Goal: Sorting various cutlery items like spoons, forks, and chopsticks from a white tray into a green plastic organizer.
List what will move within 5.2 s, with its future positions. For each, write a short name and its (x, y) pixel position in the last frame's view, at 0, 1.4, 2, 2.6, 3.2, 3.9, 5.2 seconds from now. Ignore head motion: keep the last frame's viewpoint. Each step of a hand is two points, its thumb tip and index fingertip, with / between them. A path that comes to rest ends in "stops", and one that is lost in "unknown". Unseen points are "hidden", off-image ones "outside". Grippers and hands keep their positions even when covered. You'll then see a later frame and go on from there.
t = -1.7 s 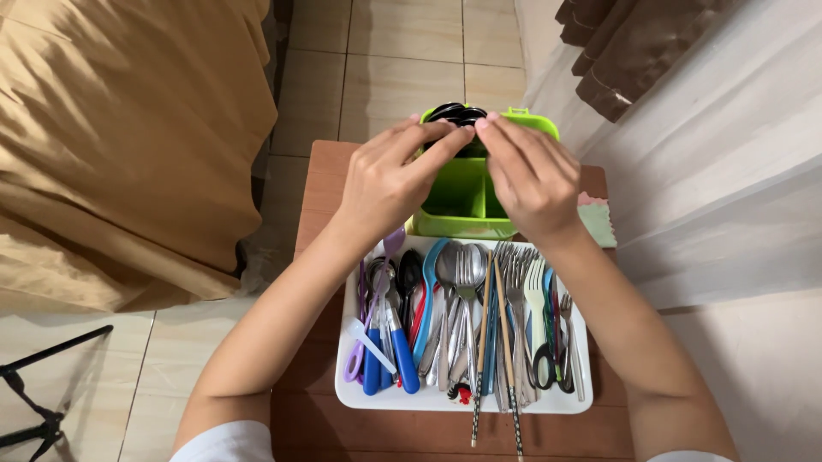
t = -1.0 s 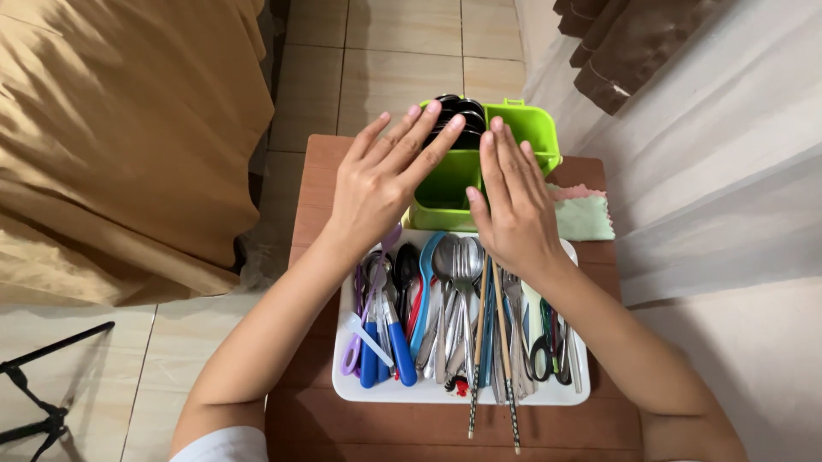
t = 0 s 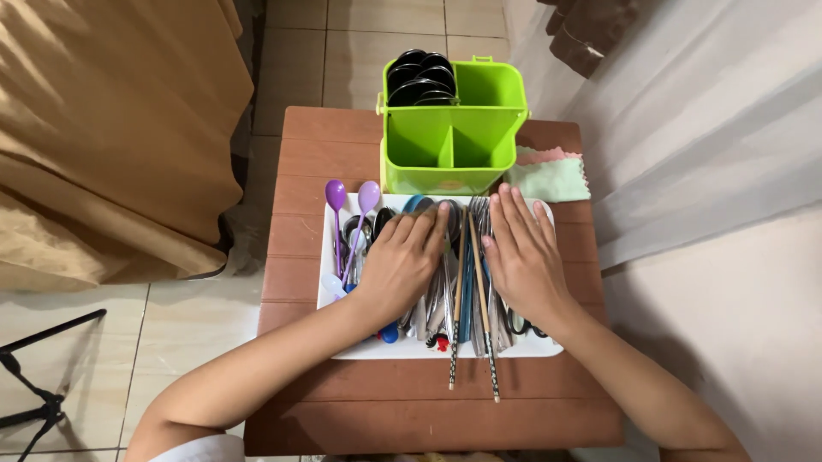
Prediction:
wooden chopstick with patterned end: (457, 298) (464, 307) (458, 299) (579, 16) (540, 45) (542, 31) (542, 6)
wooden chopstick with patterned end: (484, 305) (486, 316) (489, 298) (651, 42) (574, 0) (556, 20) (551, 3)
left hand: (440, 234)/(448, 202) (447, 253)/(455, 217) (461, 260)/(460, 215) (532, 61)/outside (524, 63)/outside (503, 81)/outside (457, 234)/(489, 194)
right hand: (484, 236)/(491, 195) (466, 257)/(475, 231) (484, 235)/(493, 213) (620, 14)/outside (543, 46)/outside (519, 88)/(562, 16) (482, 241)/(492, 196)

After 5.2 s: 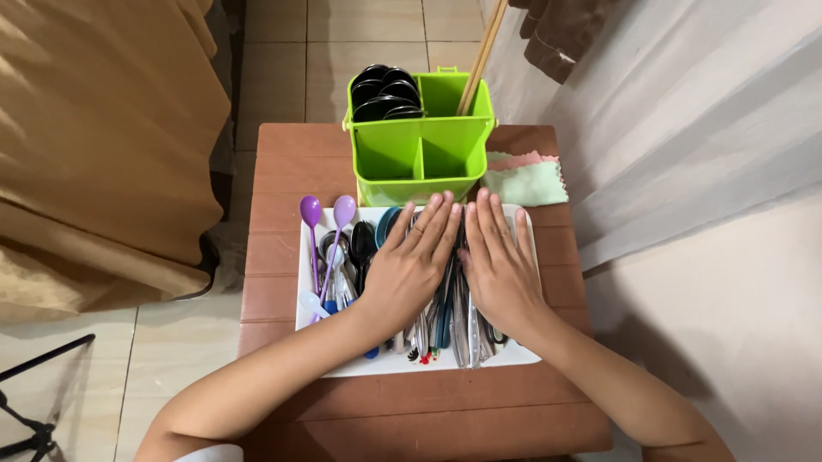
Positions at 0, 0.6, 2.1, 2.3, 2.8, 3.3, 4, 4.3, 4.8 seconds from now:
teal-handled chopstick: (443, 302) (439, 296) (502, 56) (495, 68) (480, 81) (467, 92) stops
teal-handled chopstick: (451, 302) (449, 297) (509, 48) (499, 63) (485, 79) (474, 92) stops
left hand: (434, 244)/(462, 203) (449, 272)/(446, 220) (483, 75)/(488, 42) (469, 92)/(486, 28) (469, 94)/(483, 41) (453, 161)/(464, 94) (421, 247)/(413, 202) (425, 260)/(410, 212) (415, 266)/(408, 218)
right hand: (461, 249)/(468, 204) (459, 255)/(456, 252) (504, 71)/(512, 27) (495, 86)/(512, 41) (492, 100)/(510, 57) (482, 164)/(491, 106) (448, 247)/(466, 197) (451, 250)/(473, 197) (463, 236)/(467, 210)

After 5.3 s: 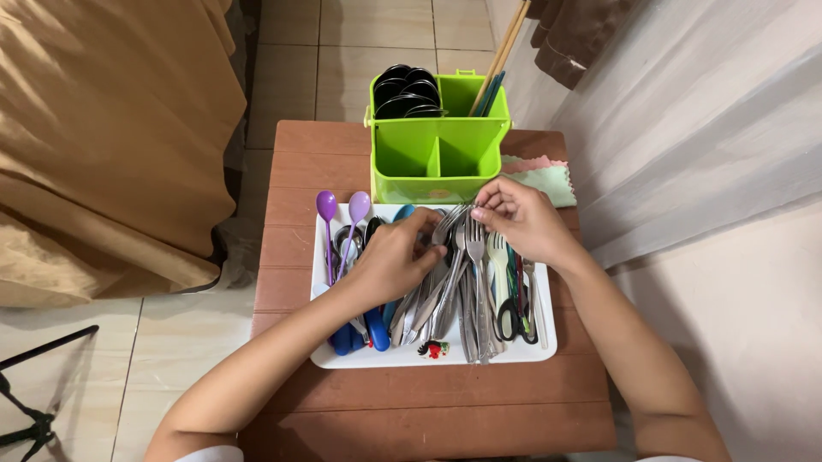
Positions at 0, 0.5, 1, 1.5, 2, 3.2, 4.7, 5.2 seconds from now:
steel fork: (423, 266) (429, 258) (438, 223) (489, 17) (478, 83) hidden (453, 93) (453, 93)
steel fork: (479, 285) (475, 285) (499, 222) (560, 12) (493, 80) hidden (470, 90) (470, 90)
left hand: (438, 252)/(441, 224) (448, 244)/(446, 215) (453, 182)/(469, 152) outside (471, 51)/(474, 36) (475, 102)/(473, 46) (459, 242)/(444, 223) (449, 238)/(444, 224)
right hand: (478, 215)/(478, 204) (473, 224)/(472, 195) (521, 143)/(516, 127) outside (499, 56)/(496, 43) (484, 123)/(492, 66) (473, 230)/(476, 210) (465, 231)/(476, 219)

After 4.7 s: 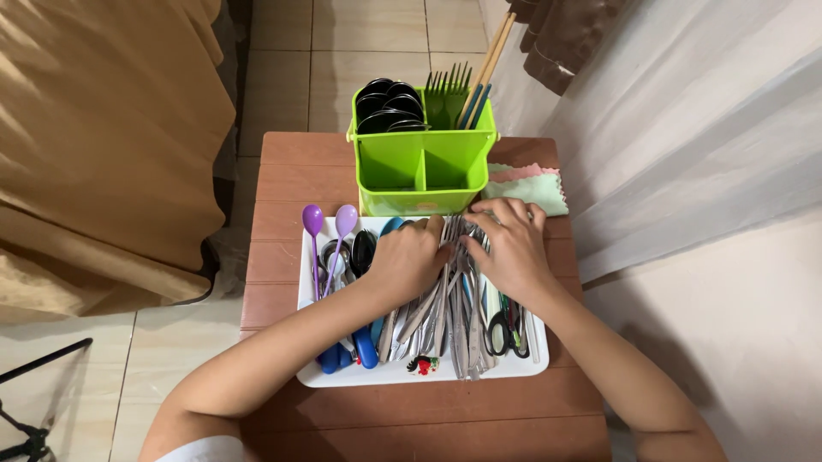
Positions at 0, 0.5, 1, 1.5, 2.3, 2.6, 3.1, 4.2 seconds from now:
steel fork: (442, 285) (436, 285) (423, 285) (427, 230) (452, 93) (454, 100) (450, 99) (440, 96)
steel fork: (460, 289) (458, 287) (446, 283) (469, 224) (477, 102) (471, 103) (465, 102) (456, 92)
left hand: (448, 253)/(432, 234) (438, 250)/(432, 235) (428, 253)/(434, 213) (441, 179)/(459, 157) (443, 65)/(442, 61) (439, 79)/(446, 77) (431, 76)/(439, 70) (411, 245)/(416, 199)
right hand: (463, 240)/(465, 220) (455, 241)/(466, 229) (449, 239)/(460, 226) (492, 173)/(504, 147) (487, 78)/(486, 65) (473, 95)/(470, 85) (471, 99)/(468, 72) (428, 246)/(434, 195)

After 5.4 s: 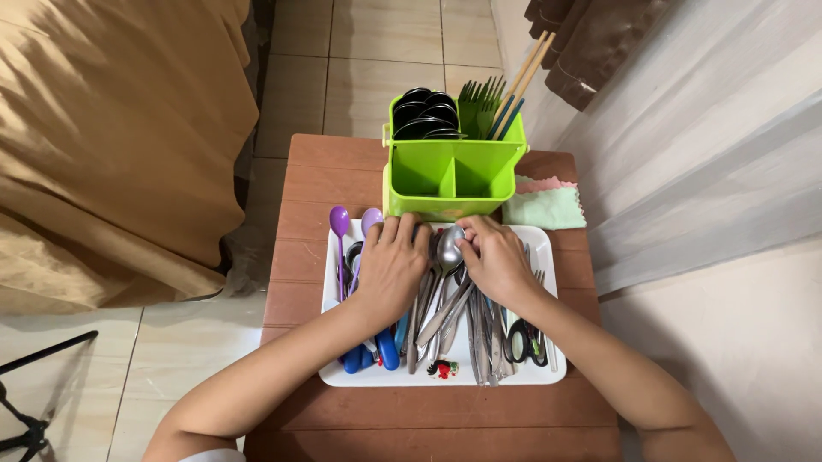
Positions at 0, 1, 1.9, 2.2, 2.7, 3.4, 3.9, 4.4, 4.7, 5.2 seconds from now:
steel spoon: (416, 293) (407, 297) (434, 114) (443, 108) (433, 114) (435, 127) (435, 127) hidden hidden hidden
steel spoon: (443, 276) (469, 256) (513, 107) (493, 112) (459, 116) (452, 130) (452, 130) hidden hidden hidden
left hand: (423, 261)/(424, 229) (416, 249)/(407, 236) (409, 113)/(421, 93) (415, 120)/(438, 96) (415, 121)/(441, 118) (417, 142)/(446, 115) (479, 253)/(495, 208) (487, 275)/(488, 229) (482, 275)/(481, 240) (478, 273)/(475, 242)
right hand: (459, 245)/(458, 227) (493, 210)/(487, 200) (557, 89)/(560, 93) (527, 99)/(518, 87) (474, 114)/(461, 108) (473, 172)/(471, 128) (496, 241)/(511, 194) (499, 262)/(516, 220) (495, 265)/(509, 225) (497, 249)/(501, 232)

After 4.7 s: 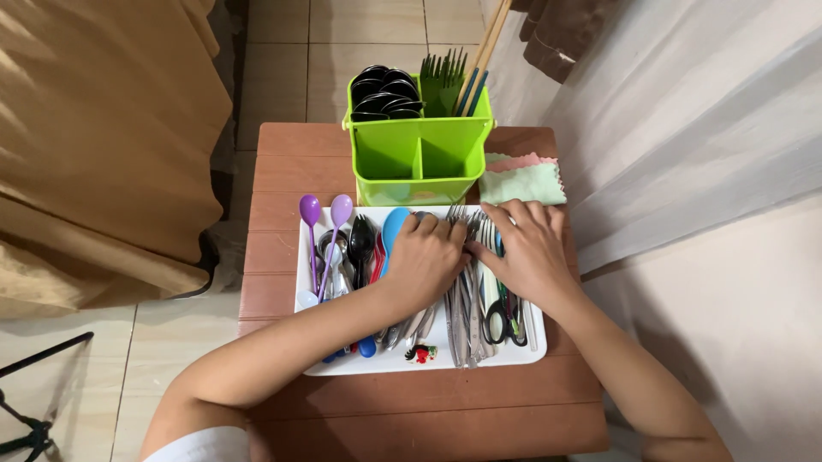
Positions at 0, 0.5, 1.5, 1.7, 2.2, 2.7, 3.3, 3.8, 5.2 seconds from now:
steel fork: (455, 290) (454, 284) (437, 167) (436, 78) (452, 72) (453, 88) (435, 85) stops
steel fork: (471, 293) (470, 287) (515, 169) (557, 76) (477, 74) (467, 86) (453, 83) stops
left hand: (460, 259)/(457, 223) (455, 257)/(451, 226) (438, 136)/(452, 89) (437, 43)/outside (455, 47)/(462, 22) (435, 74)/(438, 72) (434, 88)/(438, 46) (449, 211)/(451, 151) (437, 265)/(441, 241)
right hand: (472, 248)/(485, 206) (475, 232)/(478, 213) (557, 118)/(576, 86) (638, 25)/(673, 7) (502, 41)/(503, 30) (471, 82)/(465, 71) (466, 107)/(467, 57) (460, 206)/(468, 151) (454, 232)/(463, 212)

